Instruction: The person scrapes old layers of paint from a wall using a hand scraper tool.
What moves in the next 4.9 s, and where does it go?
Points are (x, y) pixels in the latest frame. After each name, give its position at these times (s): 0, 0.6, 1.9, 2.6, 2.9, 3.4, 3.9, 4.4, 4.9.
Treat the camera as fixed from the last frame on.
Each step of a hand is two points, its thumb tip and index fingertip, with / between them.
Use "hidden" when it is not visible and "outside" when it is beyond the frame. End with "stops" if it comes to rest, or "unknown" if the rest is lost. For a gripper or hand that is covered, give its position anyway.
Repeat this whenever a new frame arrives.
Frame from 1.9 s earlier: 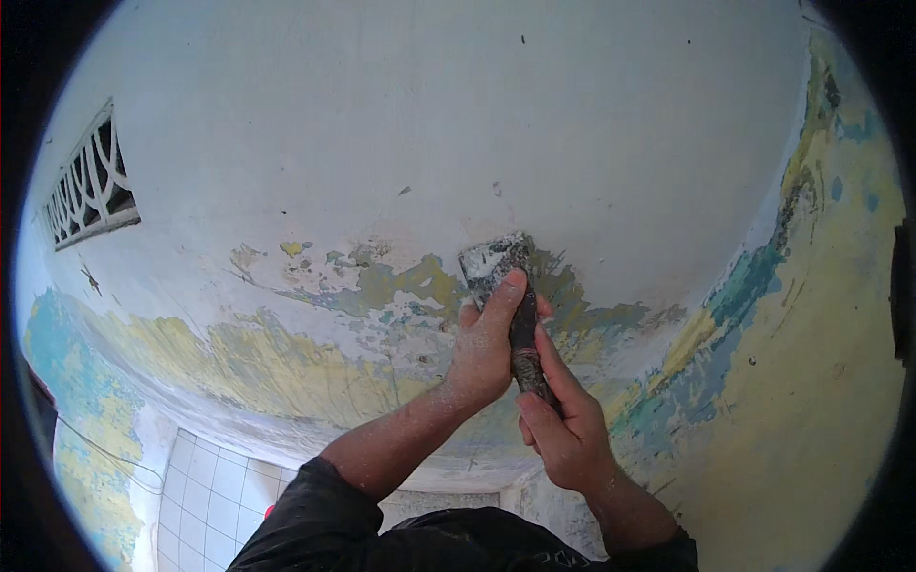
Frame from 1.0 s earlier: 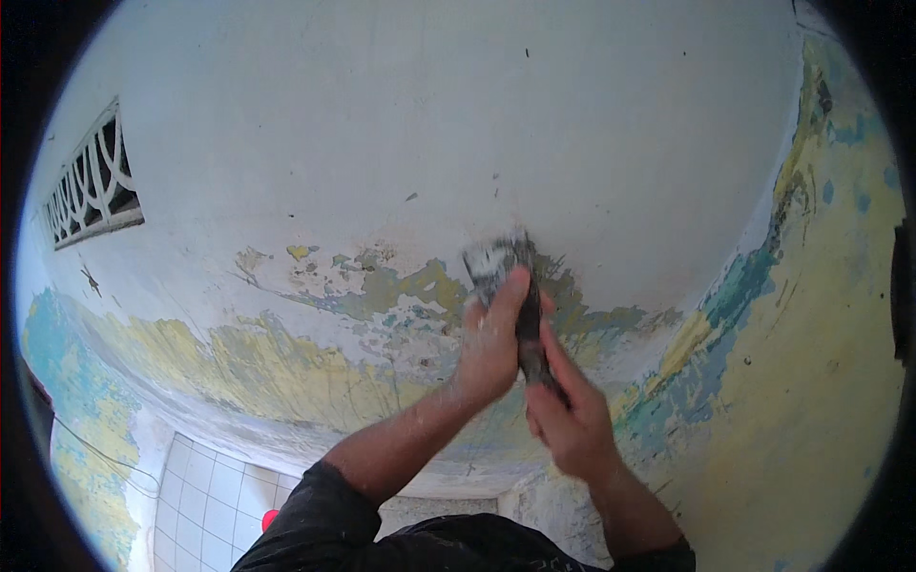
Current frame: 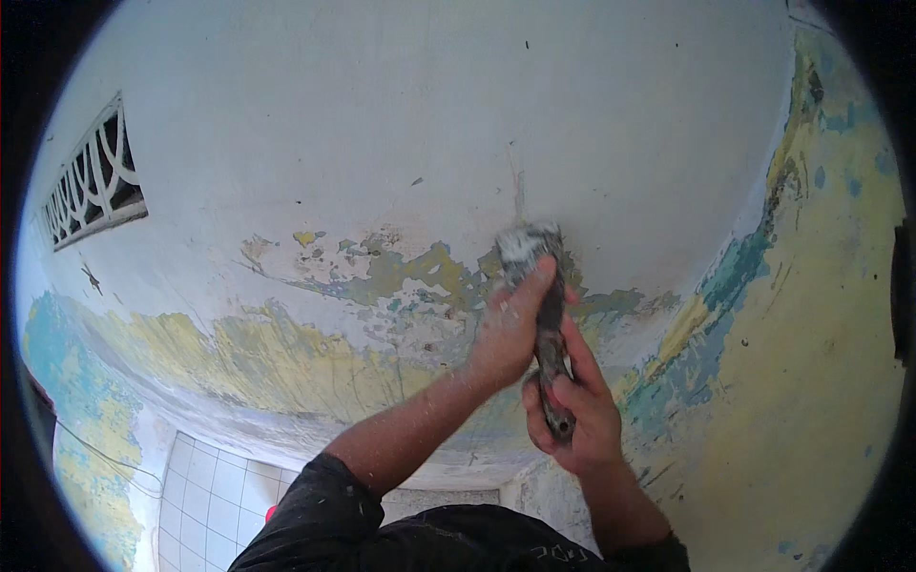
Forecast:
paint-stained hand scraper: (547, 317) (561, 333) (550, 288) (555, 291) (560, 304) (569, 309) (565, 285) (557, 265) (574, 302)
left hand: (544, 256)/(561, 294) (560, 269)/(572, 310) (549, 236)/(560, 274) (551, 231)/(567, 277) (563, 245)/(575, 290) (568, 245)/(580, 286) (562, 224)/(580, 270) (557, 205)/(569, 246) (570, 219)/(581, 258)
right hand: (554, 376)/(553, 319) (568, 377)/(569, 330) (558, 339)/(562, 288) (565, 345)/(569, 289) (566, 351)/(574, 296) (574, 348)/(582, 293) (575, 336)/(583, 277) (567, 327)/(575, 262) (575, 349)/(587, 277)

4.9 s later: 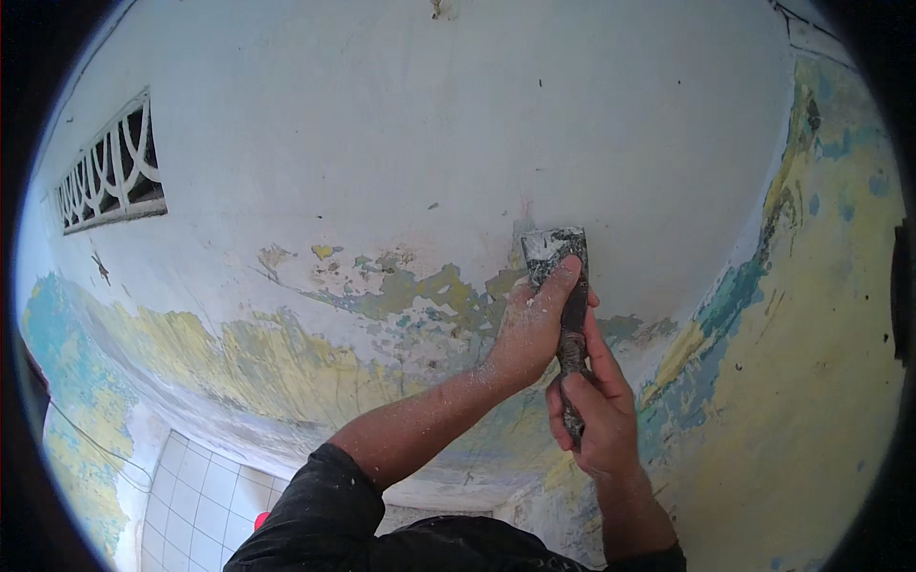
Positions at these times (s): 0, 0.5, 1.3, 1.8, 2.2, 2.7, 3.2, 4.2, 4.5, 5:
paint-stained hand scraper: (570, 320) (554, 265) (502, 348) (494, 358) (489, 350) (497, 371) (466, 303) (469, 335) (471, 328) (476, 362)
left hand: (568, 243)/(578, 280) (548, 204)/(566, 245) (487, 309)/(519, 339) (484, 313)/(512, 344) (475, 306)/(503, 335) (481, 318)/(509, 349) (453, 265)/(484, 299) (464, 292)/(487, 325) (467, 283)/(490, 318) (467, 302)/(491, 336)
right hand: (570, 364)/(582, 297) (560, 329)/(571, 261) (516, 420)/(519, 379) (505, 425)/(511, 385) (499, 418)/(503, 378) (499, 422)/(502, 382) (479, 381)/(483, 339) (471, 402)/(475, 362) (471, 395)/(476, 355) (483, 425)/(489, 383)

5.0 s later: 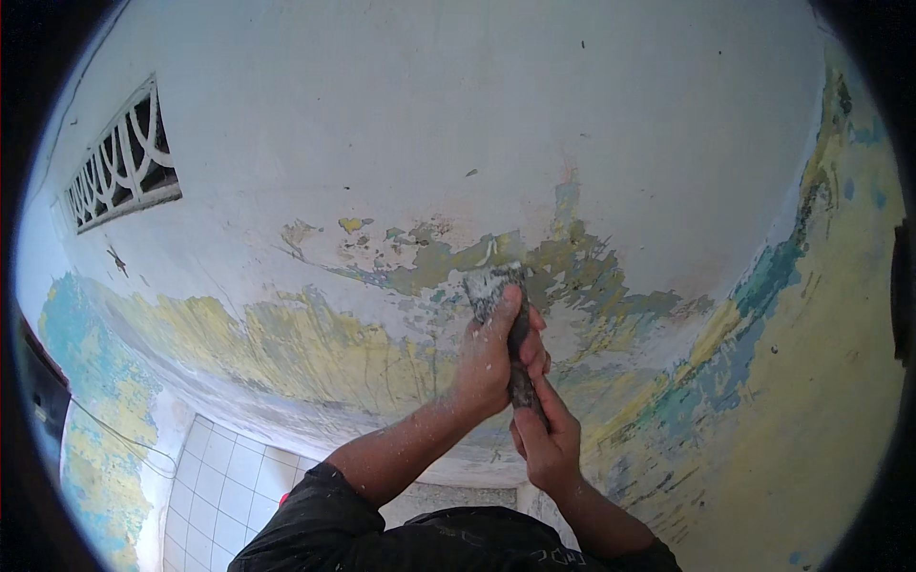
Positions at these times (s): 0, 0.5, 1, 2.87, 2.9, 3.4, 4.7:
paint-stained hand scraper: (515, 340) (501, 278) (517, 332) (519, 256) (513, 249) (495, 329) (445, 286)
left hand: (508, 277)/(532, 313) (495, 224)/(525, 263) (503, 272)/(536, 311) (505, 205)/(540, 250) (496, 197)/(533, 242) (475, 274)/(511, 307) (423, 231)/(459, 262)
right hand: (521, 407)/(528, 362) (515, 354)/(519, 313) (522, 407)/(530, 359) (520, 357)/(513, 330) (516, 353)/(509, 325) (502, 408)/(491, 382) (466, 378)/(454, 345)

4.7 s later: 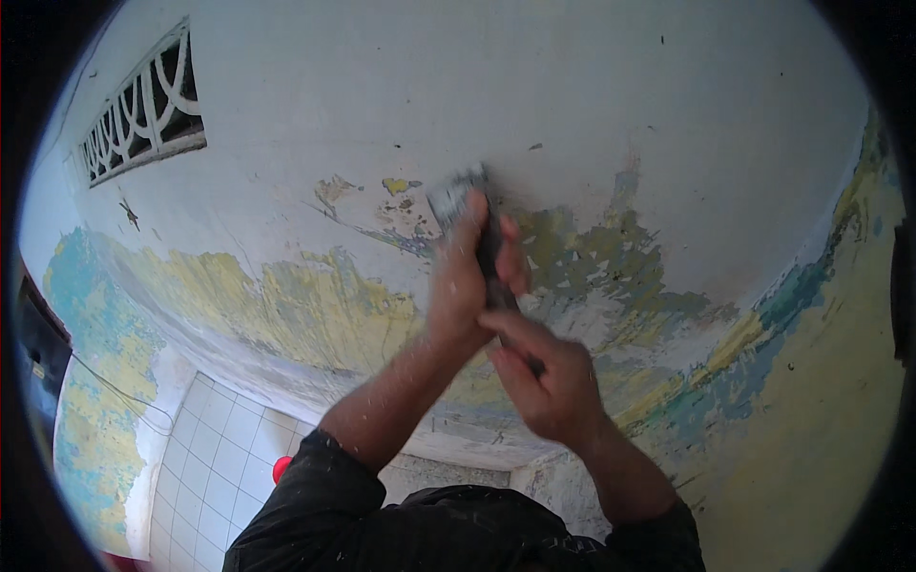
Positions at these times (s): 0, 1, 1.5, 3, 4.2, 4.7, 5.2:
paint-stained hand scraper: (490, 262) (541, 298) (538, 312) (465, 218) (616, 316) (619, 321) (622, 303)
left hand: (471, 202)/(506, 238) (533, 245)/(562, 282) (518, 236)/(547, 276) (447, 166)/(491, 201) (635, 262)/(635, 311) (631, 256)/(628, 297) (637, 245)/(641, 294)
right hand: (501, 360)/(491, 325) (540, 384)/(544, 347) (532, 387)/(534, 343) (490, 331)/(489, 267) (631, 347)/(623, 316) (638, 341)/(626, 307) (640, 337)/(624, 308)

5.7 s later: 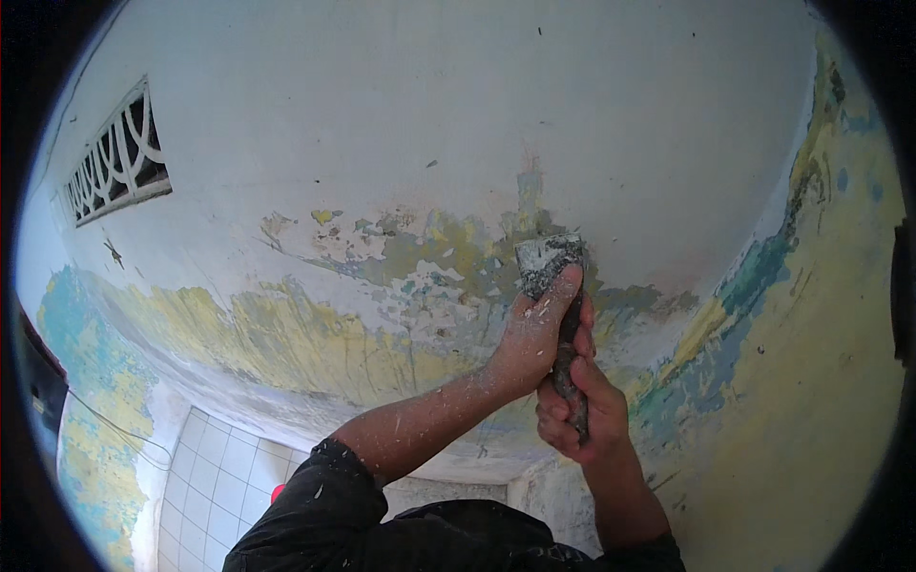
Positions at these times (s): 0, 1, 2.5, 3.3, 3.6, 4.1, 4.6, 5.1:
paint-stained hand scraper: (565, 325) (561, 310) (537, 267) (537, 278) (551, 263) (562, 302) (544, 267) (566, 240)
left hand: (565, 253)/(577, 299) (570, 246)/(579, 296) (533, 208)/(554, 261) (540, 223)/(555, 274) (559, 208)/(574, 265) (562, 216)/(580, 271) (556, 198)/(572, 252) (565, 175)/(585, 228)
right hand: (583, 341)/(570, 299) (582, 331)/(567, 299) (552, 294)/(541, 252) (555, 317)/(546, 271) (570, 300)/(568, 253) (578, 316)/(567, 266) (575, 295)/(567, 249) (589, 266)/(576, 220)

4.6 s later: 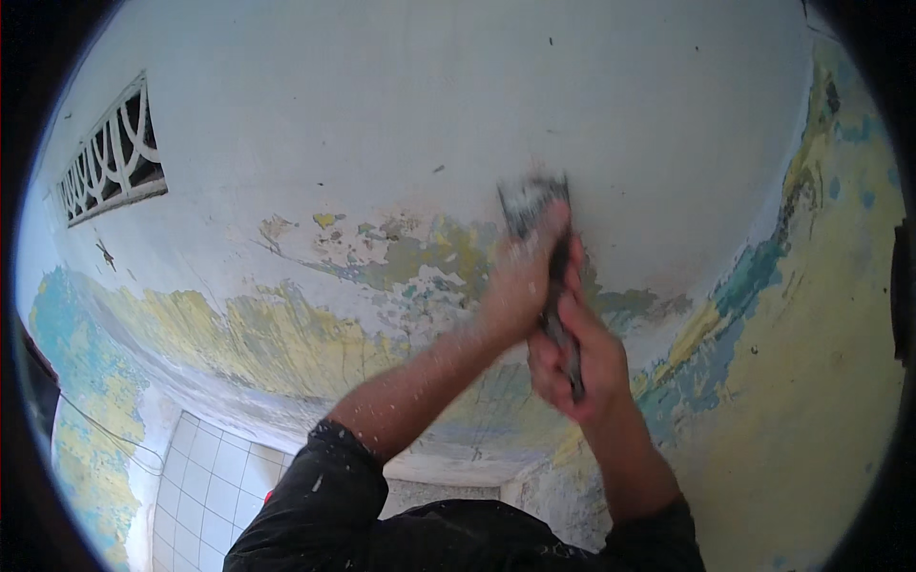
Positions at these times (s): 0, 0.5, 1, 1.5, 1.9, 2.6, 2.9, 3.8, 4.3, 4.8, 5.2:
paint-stained hand scraper: (552, 276) (575, 250) (570, 291) (559, 314) (549, 273) (560, 310) (571, 290) (604, 274) (625, 288) (595, 268) (555, 265)
left hand: (566, 210)/(579, 262) (576, 188)/(592, 239) (568, 221)/(584, 274) (558, 264)/(574, 312) (547, 212)/(565, 262) (559, 244)/(570, 287) (544, 214)/(581, 259) (714, 364)/(720, 272) (719, 359)/(730, 287) (702, 359)/(697, 284) (665, 333)/(649, 269)
right hand: (583, 304)/(574, 258) (598, 275)/(584, 231) (601, 327)/(576, 293) (581, 357)/(559, 337) (577, 313)/(554, 277) (584, 339)/(557, 337) (624, 382)/(616, 343) (763, 329)/(713, 312) (744, 318)/(688, 300) (739, 368)/(697, 339) (713, 344)/(660, 327)

